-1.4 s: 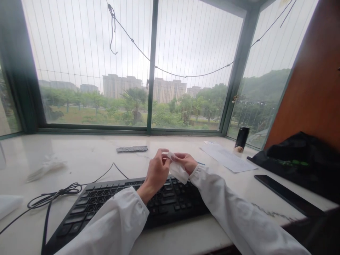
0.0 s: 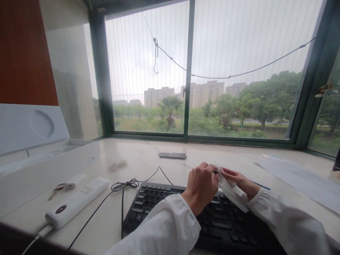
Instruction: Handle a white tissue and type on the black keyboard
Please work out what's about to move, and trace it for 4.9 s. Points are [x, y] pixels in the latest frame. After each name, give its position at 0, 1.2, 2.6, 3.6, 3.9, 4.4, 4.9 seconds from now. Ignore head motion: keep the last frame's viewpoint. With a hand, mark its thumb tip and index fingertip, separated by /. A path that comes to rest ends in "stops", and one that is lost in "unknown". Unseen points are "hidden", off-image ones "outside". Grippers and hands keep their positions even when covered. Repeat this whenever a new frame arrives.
white tissue: [229, 190] [227, 189] [226, 183] [226, 181] [223, 179] stops
left hand: [218, 175]/[218, 171] [218, 177]/[215, 165] [217, 173]/[216, 167] [175, 193]/[176, 187] [173, 194]/[175, 188] [174, 195]/[174, 186] [175, 198]/[174, 187]
right hand: [219, 172]/[213, 169] [218, 171]/[212, 171] [221, 167]/[217, 169] [222, 167]/[223, 169] stops

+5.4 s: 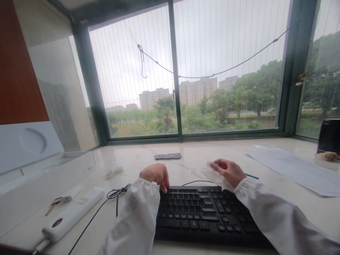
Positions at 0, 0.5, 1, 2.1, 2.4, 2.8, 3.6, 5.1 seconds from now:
left hand: [168, 198]/[168, 188] [168, 196]/[169, 187] [169, 198]/[169, 187] [167, 195]/[167, 187] [168, 196]/[166, 188] [167, 193]/[164, 186] [167, 189]/[162, 180] [156, 160]/[152, 157]

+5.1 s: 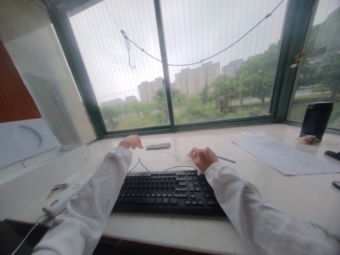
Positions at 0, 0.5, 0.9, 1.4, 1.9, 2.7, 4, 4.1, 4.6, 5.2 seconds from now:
white tissue: [191, 159] [191, 159] [191, 159] [190, 159] [193, 157] [191, 165] [188, 171] [187, 171] [188, 172] [190, 173]
left hand: [143, 150]/[140, 147] [154, 143]/[154, 144] [161, 143]/[159, 143] [160, 143]/[158, 143] [169, 133]/[170, 134] [184, 157]/[184, 157] [182, 156]/[181, 149] [183, 155]/[181, 149] [183, 156]/[183, 154] [183, 155]/[183, 155]
right hand: [191, 154]/[191, 156] [191, 155]/[192, 157] [190, 155]/[192, 157] [190, 155]/[192, 157] [194, 151]/[194, 151] [187, 146]/[185, 151] [184, 153]/[184, 152] [185, 154]/[184, 152] [184, 153]/[186, 151] [182, 156]/[184, 153]

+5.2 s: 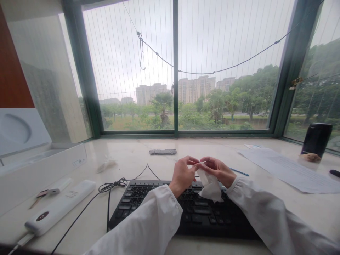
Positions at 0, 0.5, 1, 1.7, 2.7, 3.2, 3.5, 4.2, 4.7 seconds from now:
white tissue: [210, 185] [208, 183] [210, 183] [209, 181] [211, 176] stops
left hand: [201, 164]/[200, 164] [200, 163]/[198, 160] [205, 166]/[202, 163] [203, 166]/[201, 159] [166, 186]/[168, 180] [165, 188]/[168, 182] stops
right hand: [201, 165]/[200, 162] [203, 162]/[200, 160] [203, 163]/[207, 158] [204, 162]/[212, 159] stops

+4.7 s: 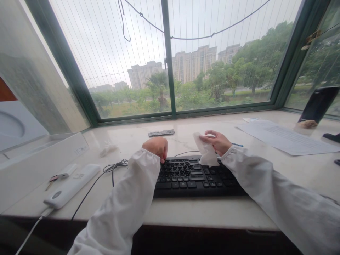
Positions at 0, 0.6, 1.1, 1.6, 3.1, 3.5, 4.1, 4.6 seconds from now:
left hand: [162, 164]/[165, 160] [163, 167]/[165, 159] [164, 165]/[165, 158] [166, 163]/[165, 158] [161, 164]/[158, 156] [165, 163]/[161, 155] [166, 141]/[162, 140] [163, 127]/[162, 127]
right hand: [199, 136]/[206, 135] [199, 138]/[205, 136] [199, 137]/[205, 136] [199, 137]/[205, 136] [199, 137]/[205, 136] [199, 136]/[205, 136] [200, 135]/[205, 134] [196, 141]/[201, 140]

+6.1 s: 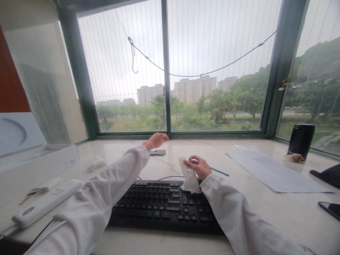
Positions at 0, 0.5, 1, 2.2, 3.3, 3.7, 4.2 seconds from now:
left hand: [165, 141]/[167, 140] [183, 161]/[183, 159] [179, 166]/[181, 162] [181, 164]/[181, 163] [182, 167]/[181, 163] [182, 166]/[181, 158] [182, 166]/[183, 162]
right hand: [183, 160]/[189, 161] [184, 158]/[182, 157] [181, 163]/[184, 161] [181, 163]/[190, 164] [181, 164]/[194, 166] [181, 162]/[191, 165] [181, 163]/[190, 164]

